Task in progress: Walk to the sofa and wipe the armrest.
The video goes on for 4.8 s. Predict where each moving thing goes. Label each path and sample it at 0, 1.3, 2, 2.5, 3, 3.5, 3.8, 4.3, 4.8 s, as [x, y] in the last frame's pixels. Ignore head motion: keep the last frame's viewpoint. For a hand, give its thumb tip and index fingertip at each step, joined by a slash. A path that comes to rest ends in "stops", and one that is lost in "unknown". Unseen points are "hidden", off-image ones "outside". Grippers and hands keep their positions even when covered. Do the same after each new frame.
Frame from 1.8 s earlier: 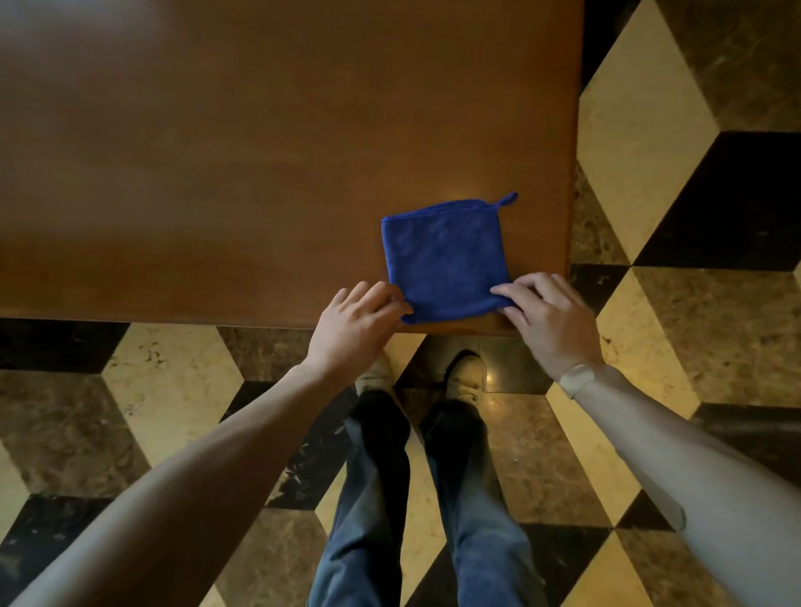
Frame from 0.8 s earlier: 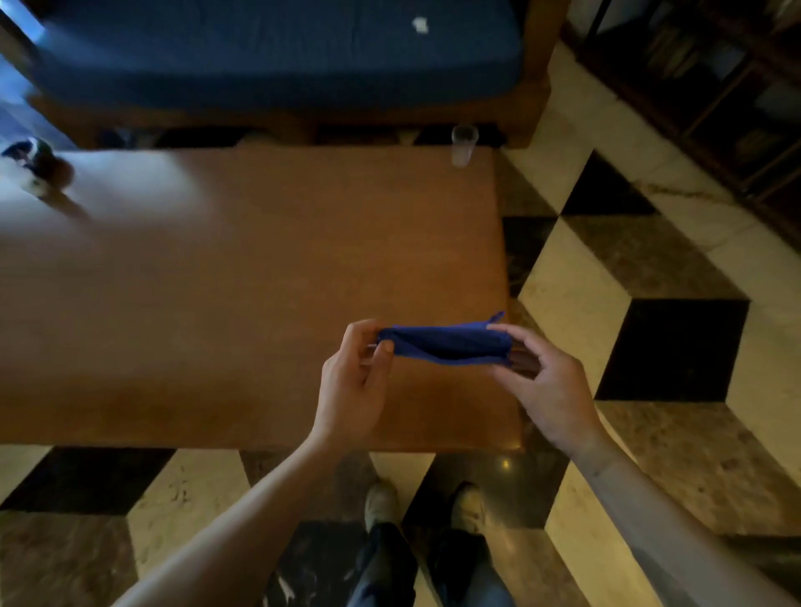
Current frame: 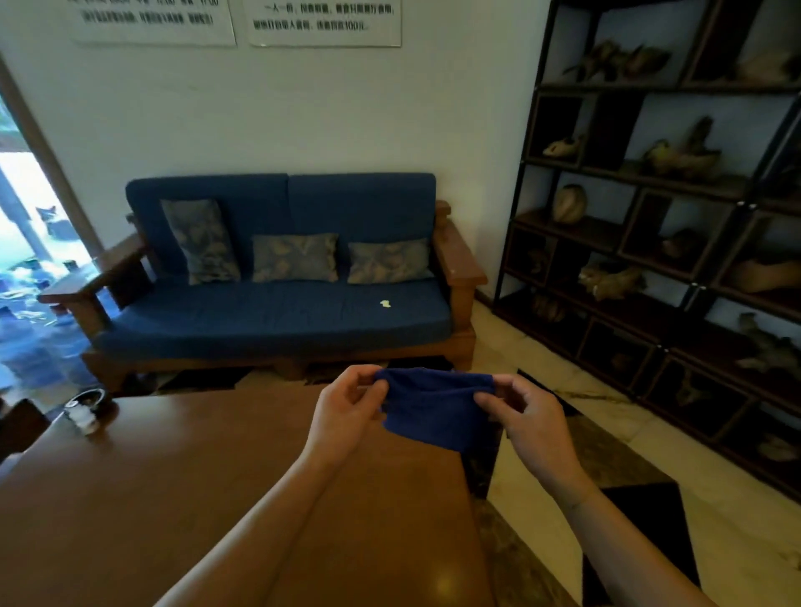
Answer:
blue cloth: [436, 405] [687, 390] [798, 335] [683, 270] [608, 240] [567, 216] [546, 211] [503, 196] [482, 188]
left hand: [382, 388]/[387, 375] [625, 342]/[640, 338] [734, 296]/[751, 288] [638, 244]/[650, 236] [573, 224]/[580, 218] [540, 203]/[546, 197] [521, 199]/[526, 193] [481, 185]/[485, 183] [462, 179]/[465, 178]
right hand: [477, 393]/[475, 384] [775, 363]/[760, 369] outside [734, 250]/[729, 247] [644, 220]/[641, 217] [593, 197]/[591, 196] [566, 194]/[565, 193] [521, 182]/[519, 181] [499, 175]/[498, 174]

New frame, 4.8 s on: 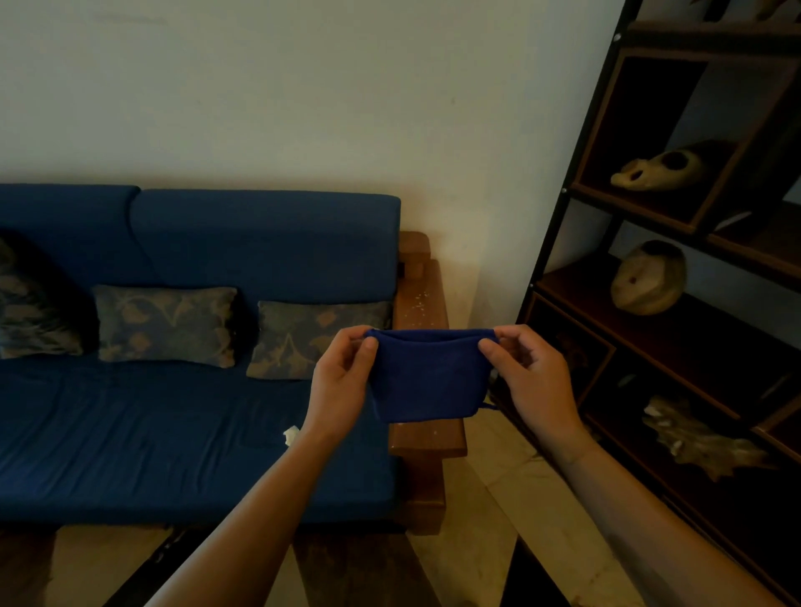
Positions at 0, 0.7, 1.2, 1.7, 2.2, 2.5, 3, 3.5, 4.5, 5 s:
blue cloth: [429, 374] [458, 306] [431, 309] [428, 384] [425, 426] [425, 428] [424, 429] [425, 373] [434, 357] [408, 352]
left hand: [369, 341]/[378, 335] [412, 287]/[419, 283] [392, 294]/[399, 290] [392, 376]/[399, 371] [394, 411]/[399, 410] [397, 407]/[393, 405] [444, 443]/[442, 419] [443, 380]/[438, 364] [451, 360]/[448, 345] [419, 355]/[407, 342]
right hand: [485, 343]/[482, 337] [494, 283]/[494, 278] [466, 292]/[466, 287] [457, 370]/[457, 371] [450, 413]/[452, 410] [446, 405]/[448, 406] [447, 404]/[459, 401] [455, 402]/[461, 400] [451, 370]/[460, 361] [429, 363]/[440, 352]

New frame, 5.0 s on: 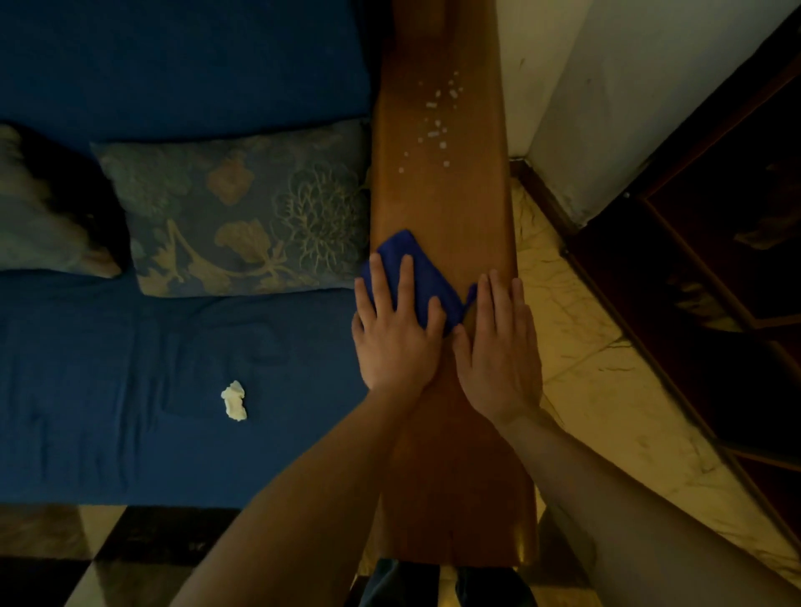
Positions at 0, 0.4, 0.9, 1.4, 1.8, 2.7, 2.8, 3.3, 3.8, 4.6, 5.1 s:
blue cloth: [407, 290] [411, 163] [439, 226] [444, 91] [482, 82] [471, 518] [430, 515] [379, 328] [393, 154] [417, 474] [413, 483]
left hand: [434, 300]/[403, 259] [442, 158]/[413, 125] [451, 262]/[476, 224] [485, 94]/[471, 57] [518, 108]/[508, 111] [472, 586]/[509, 536] [468, 573]/[482, 499] [387, 301]/[355, 274] [399, 154]/[384, 135] [373, 429]/[364, 380] [350, 448]/[354, 435]
right hand: [459, 324]/[488, 282] [455, 320]/[486, 279] [456, 324]/[487, 285] [454, 321]/[483, 287] [453, 320]/[477, 284] [524, 352]/[545, 319] [490, 348]/[522, 306] [478, 311]/[520, 289] [479, 311]/[522, 290] [434, 429]/[449, 383] [448, 456]/[454, 429]

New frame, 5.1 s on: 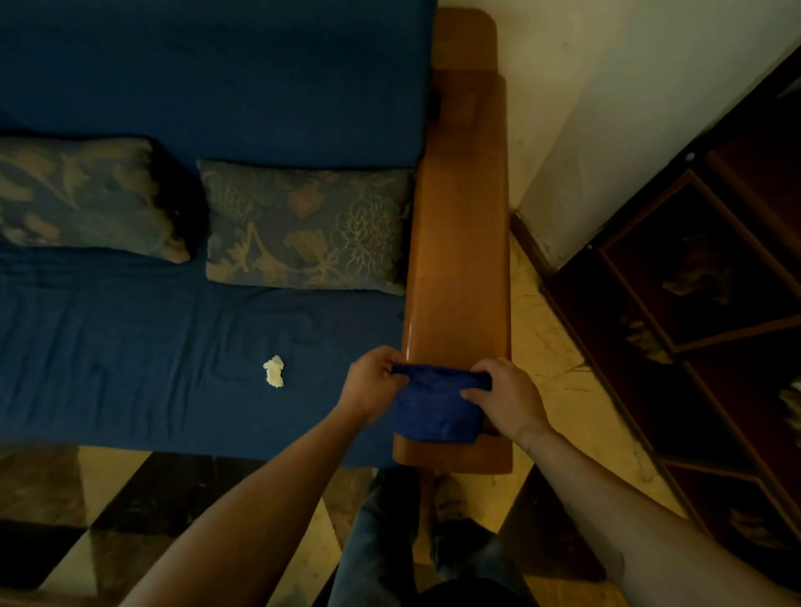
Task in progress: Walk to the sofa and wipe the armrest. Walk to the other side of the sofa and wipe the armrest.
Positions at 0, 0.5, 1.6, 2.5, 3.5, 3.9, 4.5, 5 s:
blue cloth: [439, 403] [374, 367] hidden hidden outside outside outside outside
left hand: [399, 379]/[403, 370] [290, 372]/[283, 363] unknown
right hand: [463, 387]/[467, 373] [429, 328]/[427, 307] unknown

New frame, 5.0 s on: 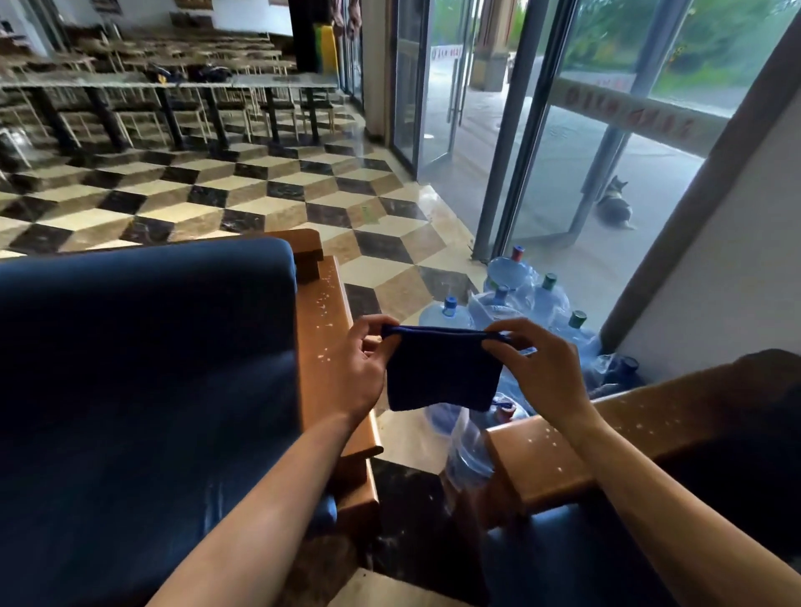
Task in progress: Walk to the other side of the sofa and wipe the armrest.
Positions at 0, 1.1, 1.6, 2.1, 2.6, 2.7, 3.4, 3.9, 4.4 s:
blue cloth: [443, 368] [647, 308] [676, 329] [607, 388] [537, 444] [536, 449] [587, 458] [529, 441] [579, 456]
left hand: [398, 332]/[402, 319] [620, 282]/[632, 272] [660, 304]/[673, 292] [593, 365]/[606, 359] [535, 419]/[544, 415] [536, 422]/[544, 419] [587, 483]/[616, 481] [523, 464]/[548, 458] [580, 483]/[611, 481]
right hand: [489, 341]/[487, 328] [690, 312]/[696, 305] [721, 338]/[728, 335] [640, 406]/[643, 404] [569, 456]/[572, 455] [567, 458]/[570, 459] [640, 486]/[623, 484] [632, 474]/[631, 482] [646, 483]/[629, 481]

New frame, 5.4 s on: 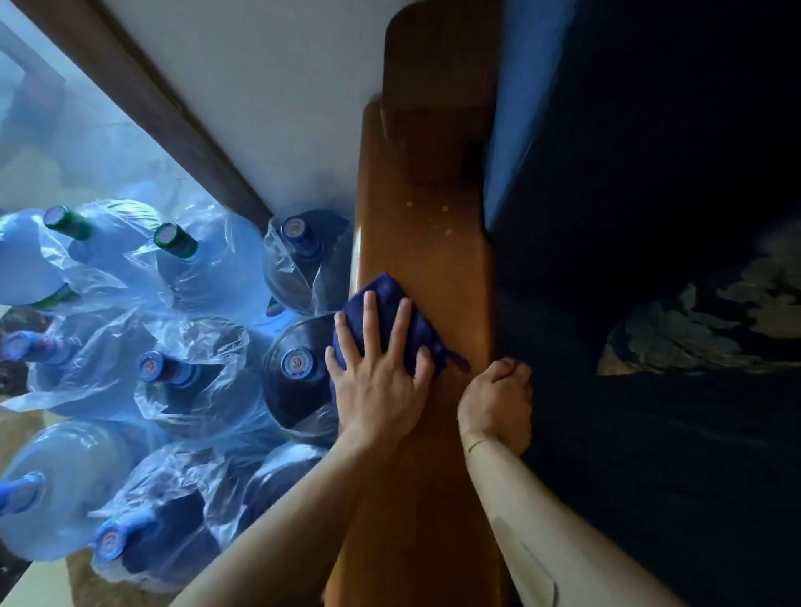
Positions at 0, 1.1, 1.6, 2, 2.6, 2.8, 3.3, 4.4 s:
blue cloth: [386, 340] [367, 126] [373, 277] outside outside outside [495, 343] outside
left hand: [424, 339]/[402, 293] [388, 131]/[362, 113] [380, 287]/[354, 258] outside outside outside [514, 396]/[494, 372] outside
right hand: [515, 362]/[510, 366] [423, 363]/[455, 322] [427, 359]/[459, 313] [433, 375]/[460, 326] [569, 482]/[557, 447] [573, 489]/[561, 451] outside outside

